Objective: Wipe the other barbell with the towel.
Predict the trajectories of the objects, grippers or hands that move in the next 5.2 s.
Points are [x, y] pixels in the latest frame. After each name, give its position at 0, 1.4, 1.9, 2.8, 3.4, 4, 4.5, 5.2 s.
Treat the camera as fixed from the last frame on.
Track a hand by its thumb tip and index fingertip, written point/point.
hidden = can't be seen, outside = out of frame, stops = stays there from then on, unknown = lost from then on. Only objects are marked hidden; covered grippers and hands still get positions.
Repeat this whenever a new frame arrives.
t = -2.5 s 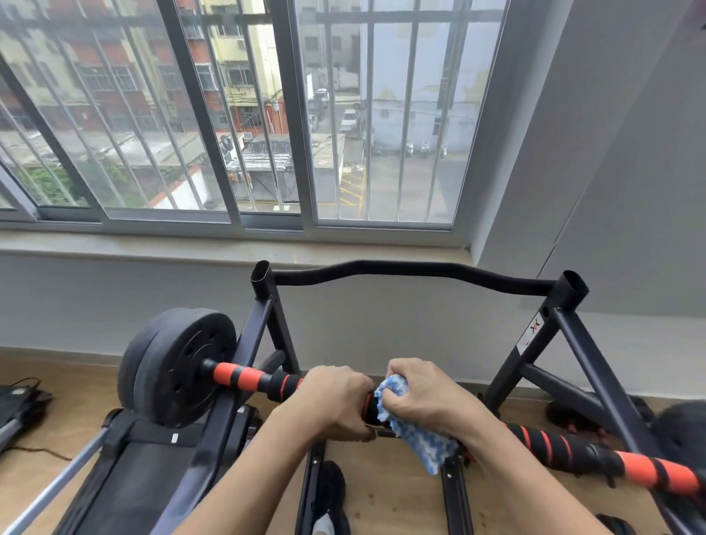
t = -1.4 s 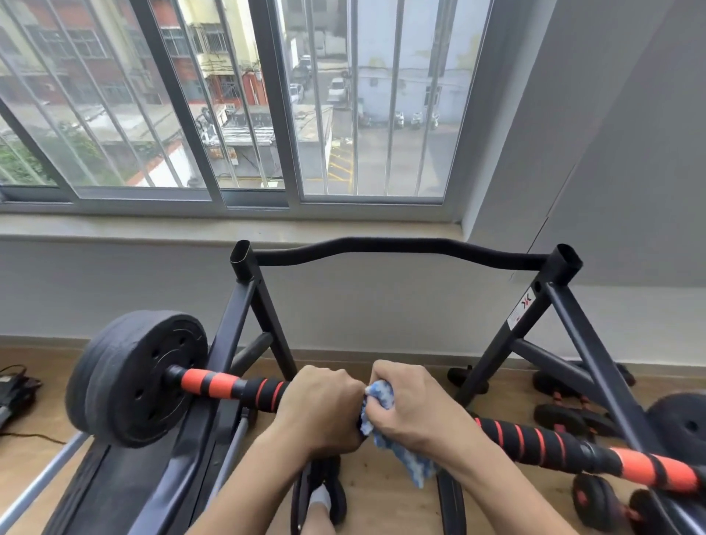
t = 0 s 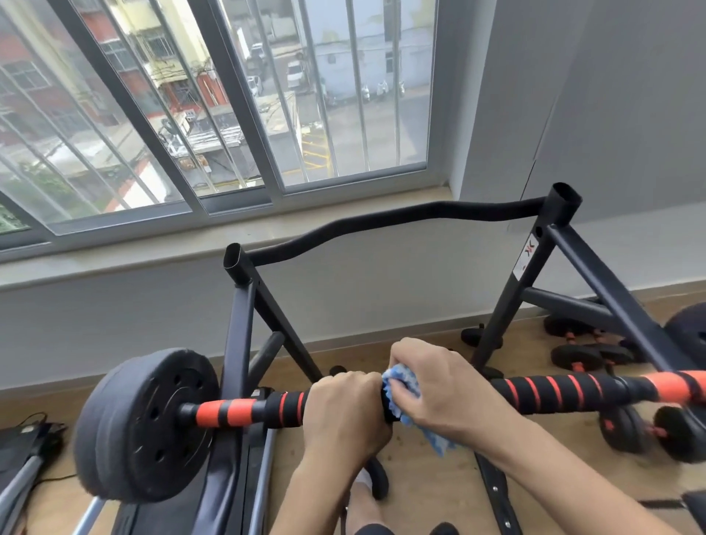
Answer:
blue and white towel: [413, 403] [412, 343] [412, 339] [412, 332] [413, 335] [434, 305] [453, 345] [448, 351]
black and red barbell: [421, 402] [415, 366] [417, 353] [416, 345] [423, 341] [430, 339] [430, 339] [427, 346]
left hand: [374, 425]/[370, 416] [392, 370]/[386, 370] [400, 356]/[379, 348] [392, 356]/[391, 357] [397, 343]/[394, 347] [404, 357]/[387, 349] [403, 357]/[395, 342] [401, 352]/[389, 347]
right hand: [394, 380]/[402, 379] [415, 338]/[412, 347] [418, 330]/[415, 338] [417, 326]/[411, 331] [424, 325]/[411, 328] [435, 343]/[414, 341] [440, 347]/[448, 344] [429, 325]/[448, 329]

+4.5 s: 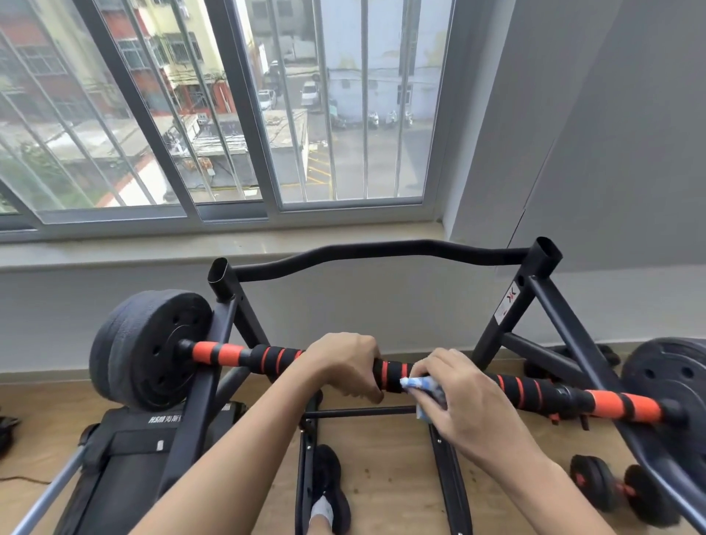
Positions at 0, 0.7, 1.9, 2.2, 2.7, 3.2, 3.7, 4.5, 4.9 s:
blue and white towel: [424, 388] [418, 393] [409, 420] [407, 418] [408, 438] [422, 451] [427, 405] [420, 397] [421, 395]
black and red barbell: [404, 377] [400, 385] [399, 418] [397, 422] [396, 436] [402, 439] [401, 441] [402, 423] [403, 415]
left hand: [375, 393]/[368, 377] [374, 388]/[362, 381] [378, 422]/[362, 409] [379, 418]/[361, 412] [390, 452]/[366, 427] [387, 450]/[375, 439] [437, 453]/[393, 430] [411, 373]/[379, 404] [411, 351]/[384, 387]
right hand: [411, 388]/[419, 386] [403, 364]/[421, 371] [401, 387]/[417, 393] [402, 392]/[413, 395] [398, 404]/[416, 412] [392, 394]/[413, 400] [416, 399]/[421, 402] [427, 390]/[425, 403] [427, 388]/[432, 399]

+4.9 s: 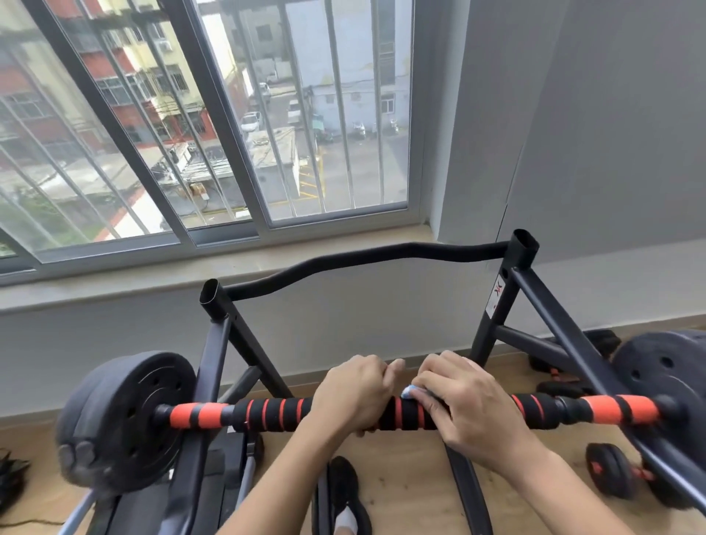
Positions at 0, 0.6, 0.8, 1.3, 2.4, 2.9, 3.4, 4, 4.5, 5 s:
blue and white towel: [409, 392] [408, 377] [422, 360] [421, 366] [430, 361] [429, 355] [429, 359] [453, 404] [449, 401] [451, 415]
black and red barbell: [395, 414] [395, 398] [391, 393] [401, 392] [400, 386] [389, 383] [388, 383] [389, 381] [388, 383] [393, 393]
left hand: [398, 351]/[375, 388] [391, 347]/[381, 371] [394, 340]/[381, 366] [392, 357]/[380, 377] [397, 360]/[391, 390] [394, 361]/[384, 365] [414, 357]/[386, 373] [444, 395]/[382, 385] [443, 400]/[387, 382] [422, 411]/[397, 394]
right hand: [414, 385]/[421, 395] [411, 369]/[415, 380] [418, 372]/[419, 380] [417, 373]/[415, 382] [418, 367]/[415, 374] [418, 369]/[414, 376] [427, 370]/[422, 380] [441, 386]/[449, 387] [435, 381]/[452, 382] [441, 393]/[460, 391]

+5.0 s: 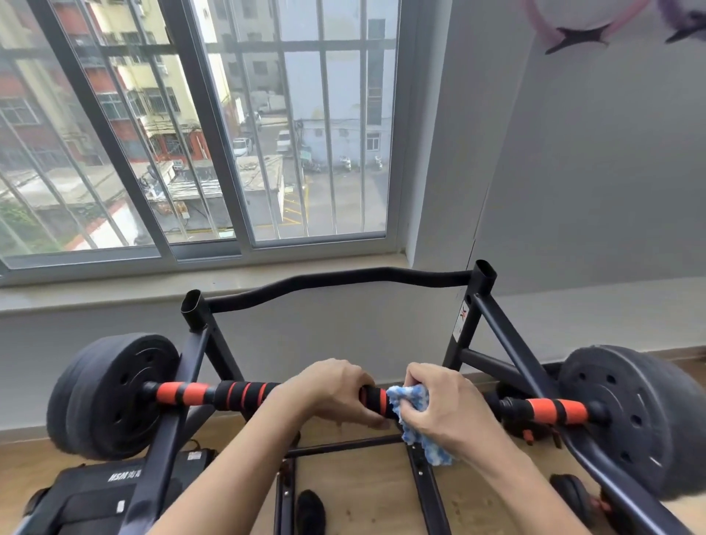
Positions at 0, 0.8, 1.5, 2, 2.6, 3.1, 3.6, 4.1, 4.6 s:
blue and white towel: [413, 419] [418, 442] [419, 450] [426, 456] [421, 458] [421, 461] [422, 450] [426, 381] [412, 407]
black and red barbell: [362, 402] [360, 421] [358, 432] [358, 435] [357, 440] [359, 442] [359, 444] [363, 438] [355, 432]
left hand: [388, 418]/[366, 403] [385, 434]/[366, 422] [385, 426]/[368, 426] [388, 436]/[362, 425] [379, 449]/[372, 434] [374, 466]/[365, 458] [417, 450]/[383, 437] [433, 449]/[371, 435] [421, 453]/[377, 434]
right hand: [404, 399]/[421, 398] [400, 399]/[412, 400] [396, 398]/[406, 398] [400, 417]/[417, 415] [398, 410]/[409, 409] [398, 409]/[405, 405] [402, 403]/[420, 409] [428, 384]/[417, 384] [436, 414]/[424, 417]

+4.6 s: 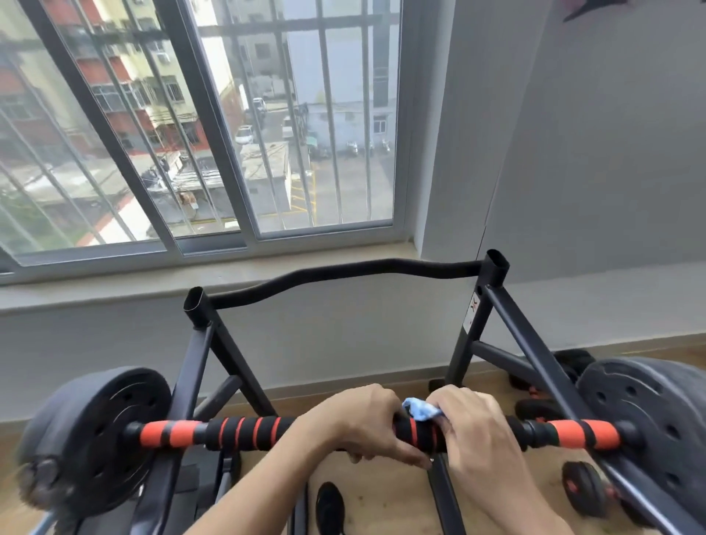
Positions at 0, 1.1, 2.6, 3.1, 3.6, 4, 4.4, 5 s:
blue and white towel: [420, 409] [426, 404] [428, 405] [427, 394] [446, 397] [439, 401] stops
black and red barbell: [362, 434] [363, 422] [360, 412] stops
left hand: [430, 457]/[385, 435] [410, 417]/[401, 417] [418, 424]/[399, 417] [449, 434]/[412, 411] [458, 436]/[397, 416] [460, 440]/[398, 418] [460, 446]/[405, 426] [428, 447]/[428, 430]
right hand: [446, 416]/[433, 420] [438, 401]/[431, 405] [449, 413]/[432, 413] [457, 423]/[433, 417] [458, 397]/[450, 400] [458, 403]/[451, 413] [460, 407]/[447, 408] [458, 406]/[439, 403]

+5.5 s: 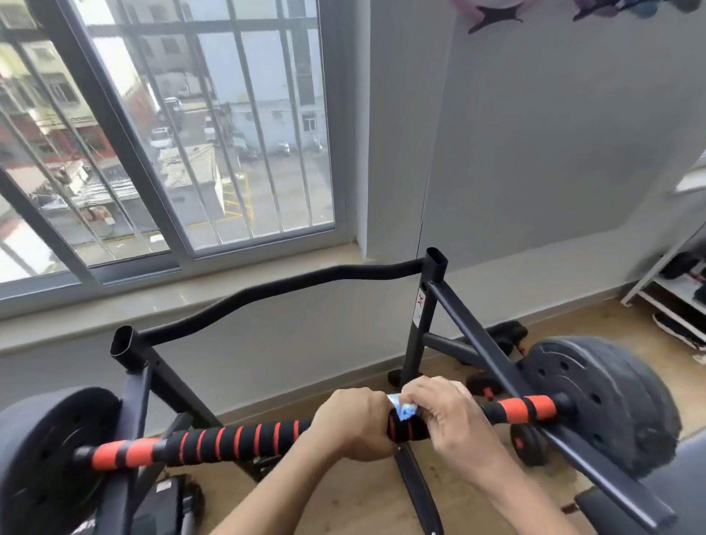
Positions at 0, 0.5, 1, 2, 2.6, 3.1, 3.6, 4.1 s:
blue and white towel: [403, 407] [408, 407] [405, 402] [419, 414] [453, 448] [456, 443] [454, 453] [449, 457]
black and red barbell: [333, 432] [335, 434] [325, 430] [329, 427] [330, 428] [329, 429] [329, 440] [332, 450]
left hand: [390, 435]/[376, 427] [376, 427]/[383, 430] [399, 445]/[384, 431] [423, 428]/[387, 416] [425, 421]/[385, 419] [429, 429]/[389, 419] [395, 446]/[380, 431] [390, 445]/[385, 433]
right hand: [433, 416]/[404, 407] [424, 398]/[407, 407] [420, 398]/[404, 401] [440, 403]/[430, 416] [430, 407]/[432, 408] [429, 407]/[433, 408] [429, 414]/[440, 417] [425, 412]/[437, 418]

